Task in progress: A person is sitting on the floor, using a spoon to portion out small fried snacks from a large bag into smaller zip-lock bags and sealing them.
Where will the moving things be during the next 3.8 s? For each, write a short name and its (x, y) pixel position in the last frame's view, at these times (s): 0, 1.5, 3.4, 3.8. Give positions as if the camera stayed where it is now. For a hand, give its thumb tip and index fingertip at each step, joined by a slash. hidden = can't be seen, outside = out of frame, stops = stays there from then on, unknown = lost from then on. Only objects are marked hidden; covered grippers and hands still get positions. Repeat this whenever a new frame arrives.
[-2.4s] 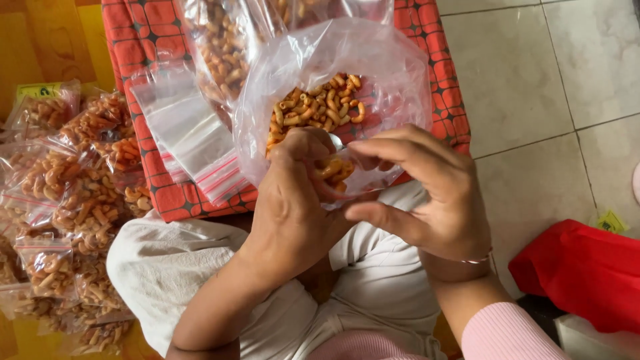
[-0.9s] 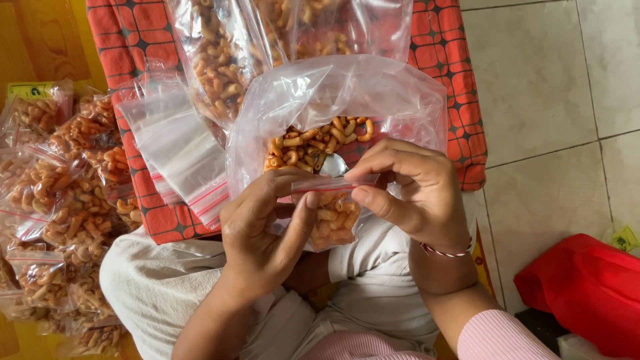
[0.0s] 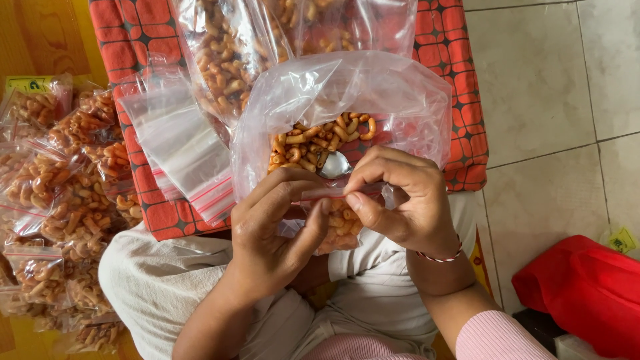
left hand: (328, 206)/(330, 193) outside/(4, 202) unknown
right hand: (353, 203)/(351, 196) (399, 196)/(397, 180) (375, 228)/(371, 224) (371, 226)/(363, 222)

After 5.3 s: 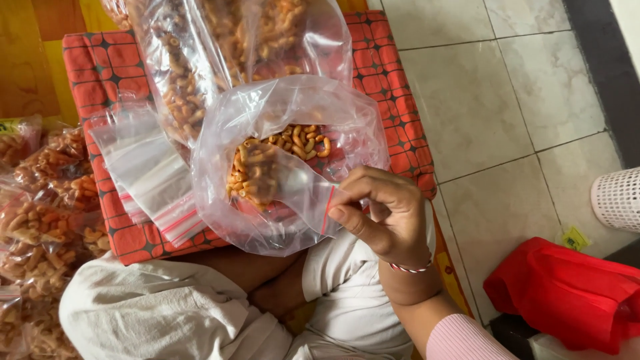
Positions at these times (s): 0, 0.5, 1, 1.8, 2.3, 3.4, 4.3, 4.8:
small clear zip-lock bag with red strip: (297, 189) (304, 189) (306, 189) (326, 268) (321, 291) (267, 263) (284, 237) (289, 248)
metal spoon: (323, 182) (323, 182) (323, 182) (323, 182) (323, 182) (351, 176) (395, 210) (363, 254)
left hand: outside/(274, 332) (308, 224)/(306, 216) (294, 208)/(292, 210) (337, 269)/(324, 218) (336, 290)/(319, 241) (291, 274)/(266, 229) (303, 247)/(271, 207) (316, 251)/(284, 212)
right hand: (332, 210)/(331, 212) (307, 234)/(325, 229) (306, 199)/(303, 192) (353, 259)/(336, 259) (338, 290)/(324, 283) (375, 197)/(378, 182) (470, 213)/(463, 200) (415, 258)/(410, 249)

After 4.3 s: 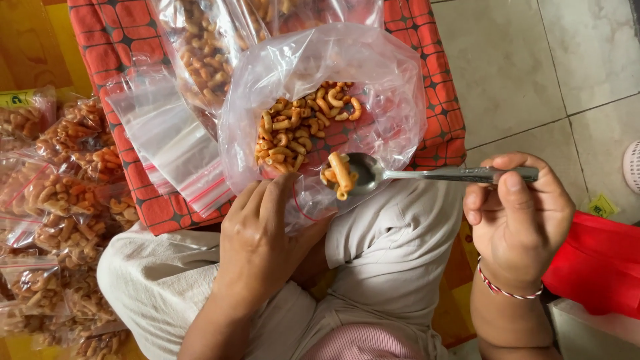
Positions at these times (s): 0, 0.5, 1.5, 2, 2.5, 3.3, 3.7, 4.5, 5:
small clear zip-lock bag with red strip: (308, 203) (314, 214) (295, 222) (285, 220) (285, 221) (292, 219) (299, 212) (308, 206) (313, 217)
metal spoon: (430, 174) (403, 217) (373, 144) (373, 155) (373, 155) (360, 141) (354, 136) (419, 188) (360, 265)
left hand: (326, 214)/(294, 172) (341, 218)/(309, 176) (323, 225)/(295, 193) (310, 224)/(290, 192) (313, 221)/(293, 191) (321, 223)/(297, 189) (319, 214)/(296, 186) (328, 209)/(297, 181) (315, 227)/(308, 186)
right hand: (512, 178)/(503, 164) (457, 223)/(450, 214) (397, 168)/(399, 154) (381, 301)/(363, 246) unknown

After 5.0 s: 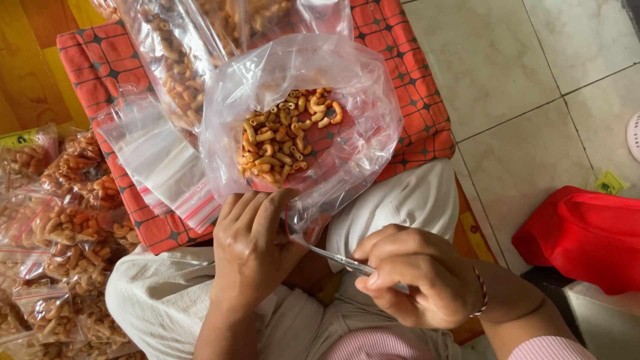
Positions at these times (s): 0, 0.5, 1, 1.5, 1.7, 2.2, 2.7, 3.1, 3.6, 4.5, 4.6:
small clear zip-lock bag with red strip: (302, 220) (291, 219) (294, 217) (293, 216) (292, 222) (298, 211) (297, 222) (294, 224) (298, 222) (298, 226) (295, 232)
metal spoon: (345, 261) (381, 143) (351, 149) (344, 152) (340, 158) (391, 181) (344, 266) (359, 153) (359, 159) (340, 241) (363, 251)
left hand: (306, 230)/(293, 190) (313, 222)/(285, 194) (314, 220)/(285, 192) (315, 224)/(286, 193) (316, 225)/(287, 195) (318, 215)/(281, 191) (317, 236)/(287, 201) stops
right hand: (371, 282)/(381, 273) (416, 162)/(418, 150) (381, 161)/(381, 152) (366, 168)/(369, 156) (367, 171)/(368, 158) (452, 187)/(445, 174) (421, 302)/(412, 293) (391, 169)/(389, 158) (397, 165)/(390, 158) (411, 270)/(400, 269) (450, 288)/(441, 284)

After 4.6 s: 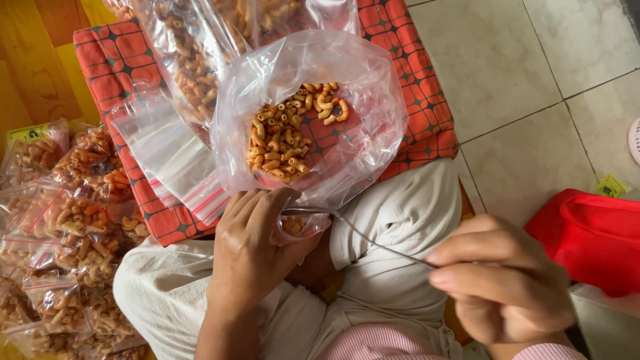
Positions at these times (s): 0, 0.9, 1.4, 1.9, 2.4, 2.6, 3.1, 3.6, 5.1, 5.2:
small clear zip-lock bag with red strip: (301, 224) (287, 238) (304, 219) (282, 232) (262, 234) (268, 231) (288, 223) (285, 223) (310, 226) (309, 230)
metal spoon: (368, 240) (360, 157) (418, 196) (394, 211) (352, 163) (362, 159) (401, 168) (407, 183) (390, 229) (367, 248)
left hand: (319, 230)/(293, 194) (322, 240)/(286, 200) (329, 225)/(289, 197) (313, 232)/(280, 201) (297, 230)/(257, 200) (302, 229)/(264, 202) (313, 224)/(275, 198) (315, 226)/(278, 198) (332, 227)/(294, 196) (332, 229)/(297, 199)
right hand: (453, 275)/(444, 272) (400, 160)/(393, 155) (491, 195)/(480, 184) (488, 253)/(487, 246) (382, 169)/(379, 159) (402, 166)/(395, 159) (466, 164)/(459, 154) (474, 203)/(472, 200) (440, 229)/(432, 221) (424, 260)/(418, 255)

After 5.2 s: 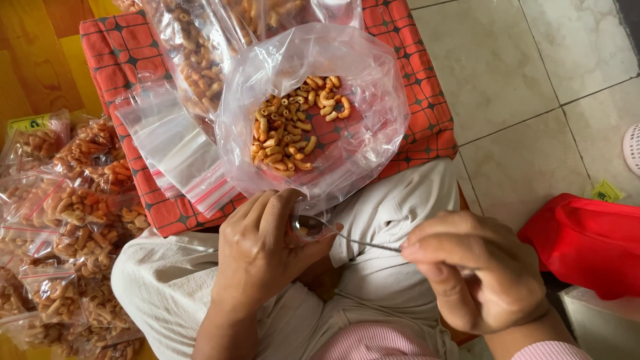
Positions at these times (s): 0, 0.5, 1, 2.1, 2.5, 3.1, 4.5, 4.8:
small clear zip-lock bag with red strip: (310, 226) (266, 222) (266, 221) (299, 217) (264, 223) (260, 215) (281, 220) (281, 223)
metal spoon: (368, 244) (366, 149) (359, 157) (346, 259) (381, 148) (359, 150) (398, 216) (370, 153)
left hand: (332, 226)/(299, 195) (296, 220)/(258, 192) (298, 218)/(259, 191) (318, 226)/(294, 191) (294, 219)/(256, 193) (289, 216)/(251, 189) (313, 222)/(277, 194) (313, 218)/(278, 199)
right hand: (424, 256)/(418, 251) (398, 161)/(394, 153) (395, 159)/(390, 154) (421, 313)/(415, 303) (423, 166)/(420, 157) (394, 155)/(389, 149) (488, 258)/(518, 261) (406, 162)/(404, 154)

